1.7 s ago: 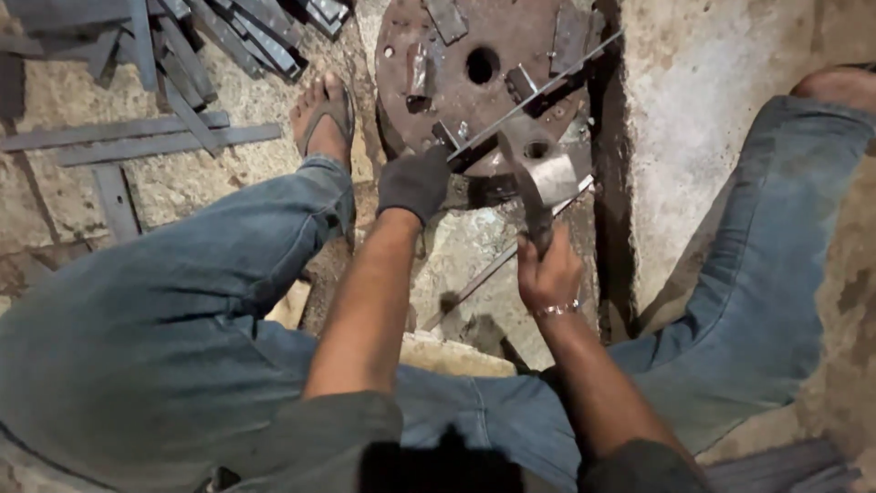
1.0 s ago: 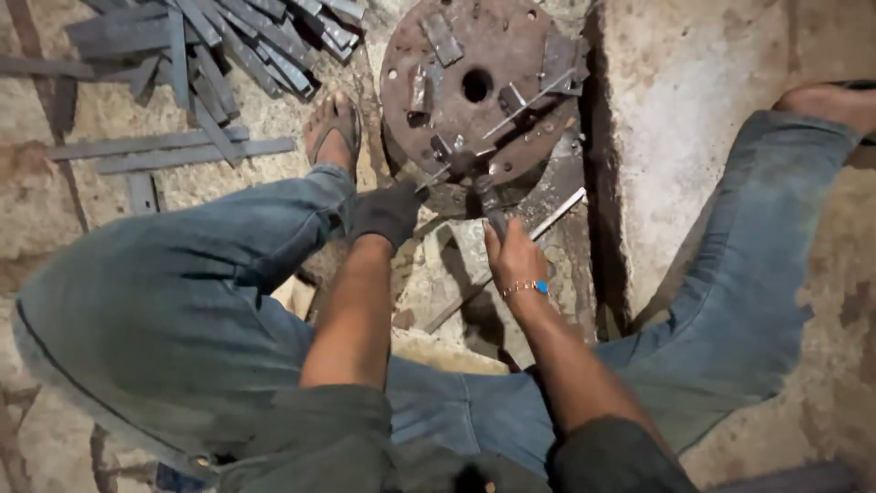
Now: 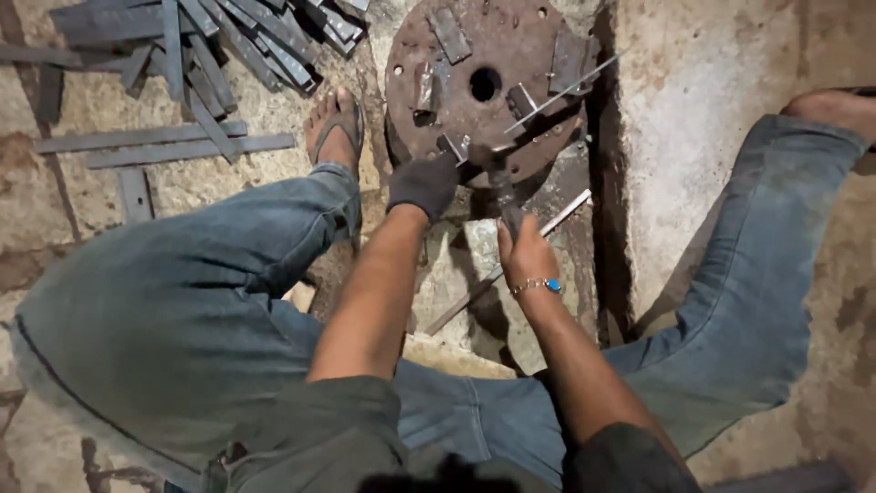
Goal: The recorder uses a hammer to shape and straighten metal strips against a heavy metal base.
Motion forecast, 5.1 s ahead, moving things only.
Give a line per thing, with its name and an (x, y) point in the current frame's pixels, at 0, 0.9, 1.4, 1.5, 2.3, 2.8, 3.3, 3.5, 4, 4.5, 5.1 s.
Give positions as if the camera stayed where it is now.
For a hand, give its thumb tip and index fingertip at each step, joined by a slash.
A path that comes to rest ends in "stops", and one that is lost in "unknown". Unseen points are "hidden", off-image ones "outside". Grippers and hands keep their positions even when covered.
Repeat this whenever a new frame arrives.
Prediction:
metal-handled hammer: (504, 192) (507, 193) (495, 197) (505, 201) (661, 205) (663, 229) stops
flat blue-grey metal strip: (527, 118) (511, 126) (503, 133) (506, 130) (523, 105) (531, 121) (549, 131) (544, 133) (538, 134) (545, 160) (688, 204)
long narrow steel bar: (505, 266) (505, 266) (505, 266) (505, 266) (505, 266) (505, 266) (505, 266) (505, 266) (505, 266) (505, 266) (532, 243)
left hand: (450, 166)/(447, 169) (440, 186)/(426, 186) (435, 190)/(421, 192) (440, 189)/(426, 189) (473, 173)/(462, 177) (512, 180)/(522, 212) (527, 204)/(532, 245) (512, 204)/(515, 239) (495, 166)/(511, 193) (546, 188)/(538, 187) (532, 267)/(522, 251)
right hand: (504, 229)/(525, 228) (510, 225)/(532, 221) (501, 231)/(524, 229) (503, 233)/(524, 234) (628, 226)/(644, 239) (601, 212)/(624, 198) (531, 207)/(523, 207) (534, 206)/(525, 207) (534, 206)/(525, 206) (554, 198)/(562, 198) (680, 221)/(670, 216)

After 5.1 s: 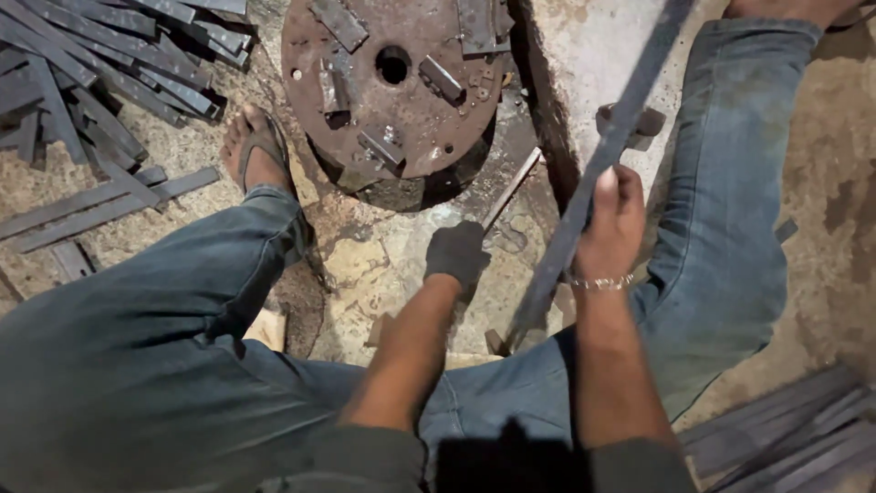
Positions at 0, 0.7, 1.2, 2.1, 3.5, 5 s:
flat blue-grey metal strip: (605, 157) (557, 163) (538, 171) (546, 161) (558, 163) (544, 161)
long narrow steel bar: (482, 230) (505, 174) (523, 172) (529, 174) (521, 178) (530, 178)
left hand: (487, 253)/(475, 240) (513, 135)/(497, 119) (521, 126)/(519, 115) (529, 132)/(530, 123) (523, 139)/(521, 127) (531, 156)/(536, 139)
right hand: (600, 176)/(593, 173) (558, 174)/(554, 177) (539, 174)/(536, 180) (547, 167)/(541, 174) (558, 168)/(553, 160) (545, 173)/(549, 156)

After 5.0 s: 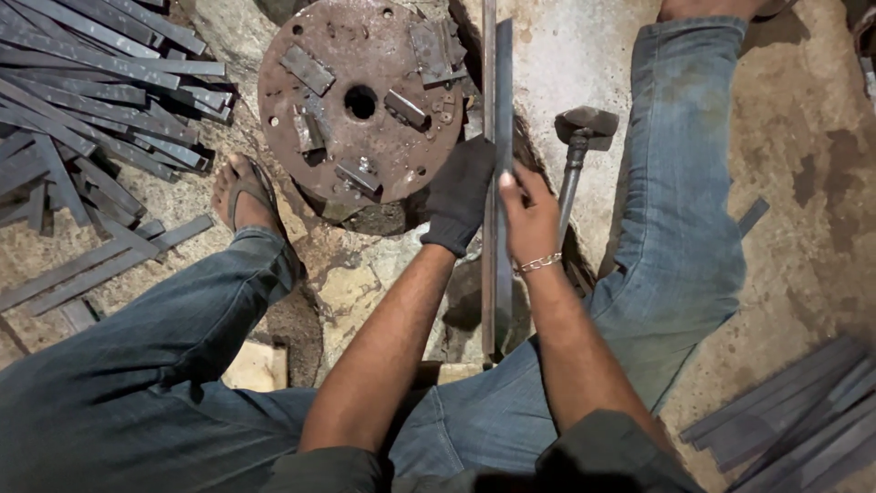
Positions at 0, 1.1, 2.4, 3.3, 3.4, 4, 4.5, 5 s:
metal-handled hammer: (572, 173) (572, 173) (572, 173) (569, 132) (589, 129) (567, 121) (589, 148) (601, 133)
flat blue-grey metal strip: (504, 167) (505, 157) (542, 123) (550, 87) (546, 95) (533, 159) (526, 146) (611, 133)
long narrow steel bar: (489, 185) (494, 191) (461, 229) stops
left hand: (491, 164)/(494, 148) (494, 159)/(497, 147) (508, 208)/(506, 206) (526, 188)/(529, 184) (521, 197)/(523, 192) (516, 236)/(514, 254) (508, 216)/(494, 225) (549, 121)/(545, 128)
right hand: (505, 179)/(510, 163) (496, 184)/(506, 158) (530, 151)/(557, 137) (562, 156)/(574, 165) (570, 153)/(578, 163) (558, 137)/(570, 155) (574, 159)/(592, 173) (576, 121)/(587, 108)

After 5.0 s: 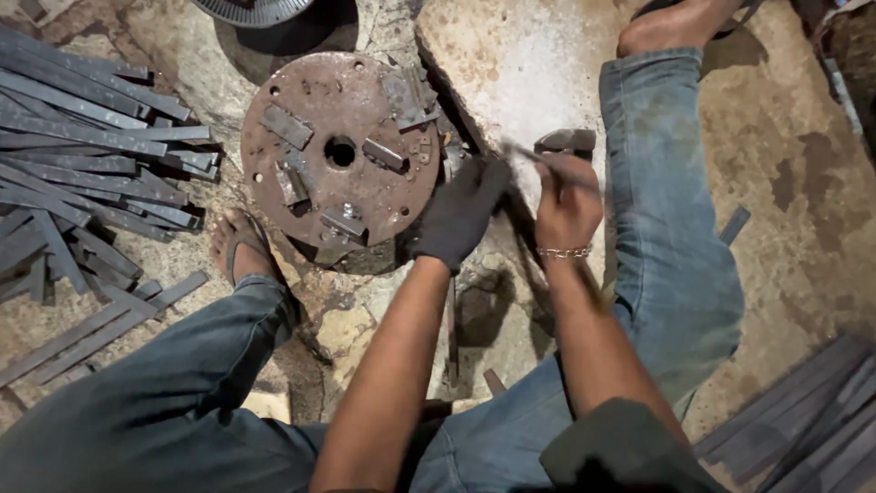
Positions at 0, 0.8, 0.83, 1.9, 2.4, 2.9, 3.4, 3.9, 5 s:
metal-handled hammer: (558, 178) (553, 199) (553, 199) (561, 153) (571, 191) (564, 189) (552, 147) (550, 149) (555, 157)
flat blue-grey metal strip: (568, 178) (511, 144) (511, 144) (518, 188) (527, 148) (529, 127) (504, 137) (518, 189) (541, 101)
left hand: (508, 177)/(508, 179) (496, 191)/(513, 221) (498, 191)/(513, 219) (503, 269)/(506, 291) (509, 200)/(519, 220) (516, 186)/(544, 209) (487, 233)/(499, 254) (504, 271)/(510, 295) (542, 144)/(568, 162)
right hand: (535, 170)/(543, 158) (540, 203)/(568, 198) (538, 207)/(568, 202) (545, 180)/(547, 199) (562, 201)/(548, 228) (545, 206)/(548, 220) (528, 181)/(539, 189) (541, 172)/(553, 186) (549, 194)/(535, 214)

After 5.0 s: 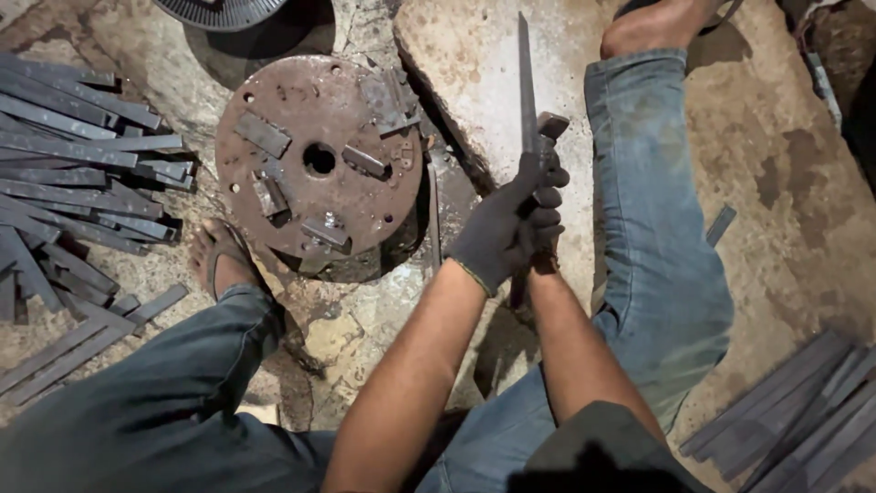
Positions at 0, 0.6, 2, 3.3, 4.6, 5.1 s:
metal-handled hammer: (543, 162) (548, 171) (533, 168) (546, 183) (518, 187) (537, 153)
flat blue-grey metal strip: (528, 116) (502, 142) (522, 116) (512, 124) (508, 100) (509, 158)
left hand: (530, 161)/(558, 178) (487, 240)/(483, 245) (509, 225)/(508, 224) (501, 190)/(520, 217) (494, 194)/(495, 189) (492, 276)/(493, 273)
right hand: (539, 200)/(526, 220) (533, 193)/(535, 218) (528, 194)/(542, 208) (531, 199)/(529, 226) (509, 212)/(523, 227) (521, 188)/(534, 201)

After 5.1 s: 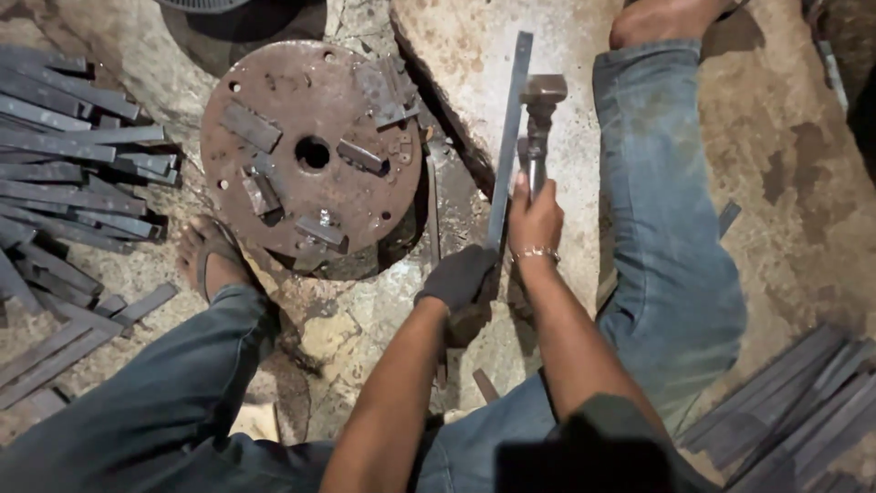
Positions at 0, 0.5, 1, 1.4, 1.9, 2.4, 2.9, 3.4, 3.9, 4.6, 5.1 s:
metal-handled hammer: (537, 144) (545, 160) (540, 174) (540, 175) (547, 176) (539, 179) (541, 159) (562, 177) (546, 191) (546, 191) (537, 188)
flat blue-grey metal strip: (508, 148) (500, 211) (530, 129) (534, 125) (496, 133) (504, 123) (509, 193) (507, 229) (515, 177) (540, 181) (512, 155)
left hand: (490, 268)/(491, 265) (485, 319)/(481, 319) (511, 183)/(532, 218) (522, 181)/(535, 223) (487, 232)/(497, 244) (496, 243)/(493, 235) (507, 308)/(501, 335) (502, 340)/(497, 360) (519, 291)/(502, 317) (494, 262)/(497, 277) (492, 215)/(506, 243)
right hand: (519, 179)/(532, 192) (529, 181)/(539, 197) (522, 197)/(516, 213) (528, 201)/(532, 210) (530, 200)/(535, 219) (523, 209)/(532, 221) (527, 191)/(538, 206) (541, 196)/(552, 212) (525, 214)/(524, 166) (540, 183)/(553, 190) (533, 198)/(547, 189)

